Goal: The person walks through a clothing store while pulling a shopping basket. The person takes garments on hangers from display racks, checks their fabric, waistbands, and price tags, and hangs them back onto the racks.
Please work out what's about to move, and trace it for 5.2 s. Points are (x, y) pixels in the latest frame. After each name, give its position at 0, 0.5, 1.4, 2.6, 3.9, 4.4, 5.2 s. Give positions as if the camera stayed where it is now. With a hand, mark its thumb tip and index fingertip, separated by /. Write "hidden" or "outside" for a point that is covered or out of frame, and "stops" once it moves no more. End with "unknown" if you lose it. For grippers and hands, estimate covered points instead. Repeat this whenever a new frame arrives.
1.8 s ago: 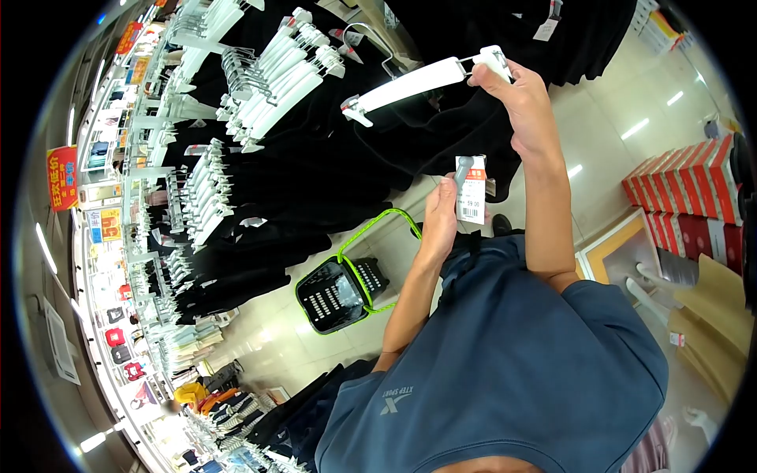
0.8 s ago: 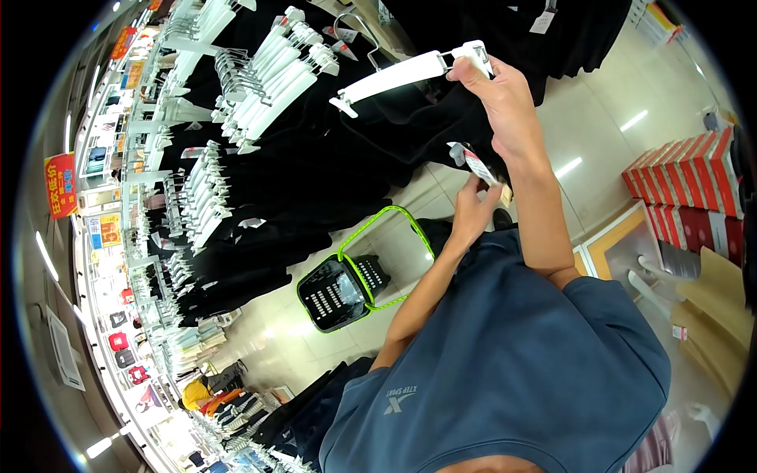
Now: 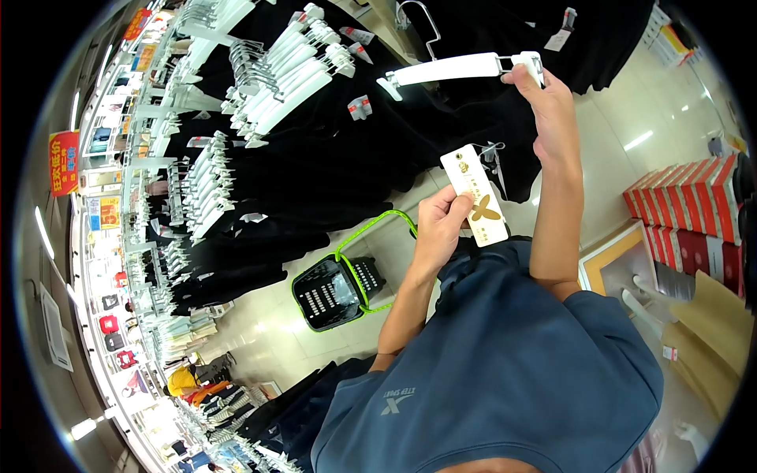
black trousers on white clip hanger: (459, 106) (436, 112) (434, 120) (444, 127) (428, 163) (420, 177) (421, 178)
left hand: (467, 193)/(482, 190) (453, 184)/(469, 180) (463, 193)/(463, 173) (514, 212)/(510, 195) (374, 231)/(376, 194) (378, 255)/(376, 230) (461, 189)/(459, 186)
right hand: (514, 63)/(508, 80) (494, 71)/(488, 83) (483, 74)/(476, 90) (515, 80)/(504, 90) (537, 70)/(509, 81) (551, 70)/(516, 83) (477, 133)/(467, 125)

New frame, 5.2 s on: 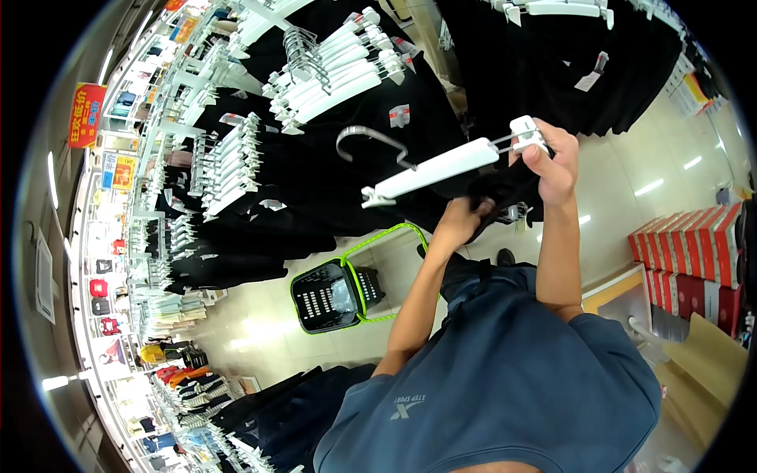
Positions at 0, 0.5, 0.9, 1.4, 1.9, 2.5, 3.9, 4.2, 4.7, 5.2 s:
black trousers on white clip hanger: (459, 187) (462, 208) (488, 179) (496, 175) (504, 177) (514, 169) (501, 199) (500, 181) (485, 173) (469, 172)
left hand: (489, 205)/(486, 202) (496, 190)/(494, 179) (473, 189)/(481, 193) (469, 193)/(477, 194) (482, 203)/(486, 200) (473, 193)/(479, 196) (463, 237)/(489, 210) (456, 234)/(492, 183) (424, 215)/(462, 171) (429, 201)/(456, 154)
right hand: (527, 148)/(512, 143) (512, 171)/(504, 156) (561, 122)/(542, 125) (575, 119)/(553, 120) (571, 121)/(553, 125) (587, 125)/(566, 125) (546, 101)/(536, 114) (525, 140)/(546, 114) (546, 146)/(531, 140) (550, 138)/(554, 114)

